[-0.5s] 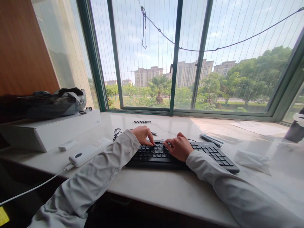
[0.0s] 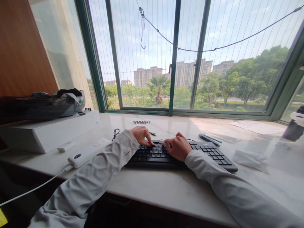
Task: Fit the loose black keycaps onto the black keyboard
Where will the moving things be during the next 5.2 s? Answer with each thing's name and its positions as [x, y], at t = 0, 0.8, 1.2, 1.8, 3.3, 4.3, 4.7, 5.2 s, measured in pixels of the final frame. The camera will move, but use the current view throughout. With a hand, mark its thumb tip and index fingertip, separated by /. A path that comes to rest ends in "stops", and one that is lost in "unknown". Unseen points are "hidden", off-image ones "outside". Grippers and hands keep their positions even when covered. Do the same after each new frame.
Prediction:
left hand: [151, 146]/[153, 143] [153, 146]/[149, 147] [144, 132]/[139, 135] [143, 129]/[139, 130] [148, 122]/[145, 123] [163, 137]/[161, 137] [165, 137]/[165, 135] [164, 137]/[165, 135]
right hand: [163, 143]/[166, 146] [155, 149]/[157, 152] [160, 144]/[163, 148] [172, 139]/[175, 143] [174, 140]/[176, 143] [167, 138]/[168, 134] [166, 136]/[168, 135] [166, 136]/[168, 137]

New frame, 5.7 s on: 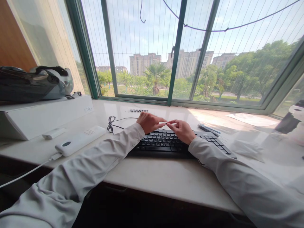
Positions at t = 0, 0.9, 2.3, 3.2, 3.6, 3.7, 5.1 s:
black keycap: [166, 123] [165, 123] [149, 133] [150, 133] hidden hidden hidden
left hand: [165, 124]/[166, 121] [166, 125]/[166, 121] [149, 134]/[151, 132] [149, 134]/[150, 131] [148, 135]/[149, 130] [148, 136]/[147, 129] [139, 120]/[135, 118]
right hand: [167, 124]/[167, 126] [167, 124]/[165, 124] [166, 125]/[163, 126] [155, 137]/[151, 135] [153, 138]/[154, 140] [152, 138]/[155, 141] [152, 134]/[152, 135]

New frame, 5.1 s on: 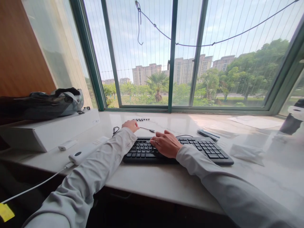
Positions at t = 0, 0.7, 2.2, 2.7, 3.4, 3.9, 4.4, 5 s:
black keycap: hidden hidden [150, 112] [161, 130] [162, 131] [160, 132] stops
left hand: [140, 128]/[137, 127] [140, 124]/[137, 123] [150, 114]/[149, 113] [160, 132]/[159, 133] [161, 133]/[161, 130] [160, 135]/[164, 131] stops
right hand: [151, 142]/[152, 143] [153, 143]/[156, 146] [159, 138]/[161, 140] [162, 133]/[164, 130] [162, 133]/[163, 131] [163, 133]/[163, 132] stops

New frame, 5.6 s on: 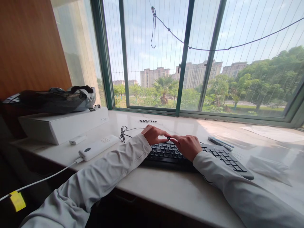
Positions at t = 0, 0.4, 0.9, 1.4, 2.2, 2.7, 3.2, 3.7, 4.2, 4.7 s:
black keycap: [169, 137] [169, 137] [169, 138] [168, 139] [158, 133] [152, 142] stops
left hand: [169, 140]/[171, 136] [169, 139]/[171, 136] [168, 140]/[171, 136] [168, 141]/[170, 137] [157, 136]/[158, 132] [152, 143]/[155, 141] stops
right hand: [172, 139]/[172, 138] [172, 139]/[172, 137] [171, 139]/[171, 137] [171, 140]/[171, 138] [170, 139]/[172, 140] [169, 141]/[172, 142] [169, 141]/[171, 143] [168, 141]/[172, 144] [158, 150]/[156, 145] [158, 150]/[154, 146]

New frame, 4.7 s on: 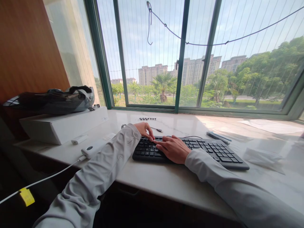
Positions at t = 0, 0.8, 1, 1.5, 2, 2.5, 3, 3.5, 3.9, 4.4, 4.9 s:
right hand: [157, 146]/[154, 142] [157, 146]/[154, 142] [157, 146]/[154, 142] [157, 146]/[153, 142] [157, 146]/[153, 142] [155, 147]/[154, 146] [156, 147]/[155, 144] [159, 143]/[161, 146] stops

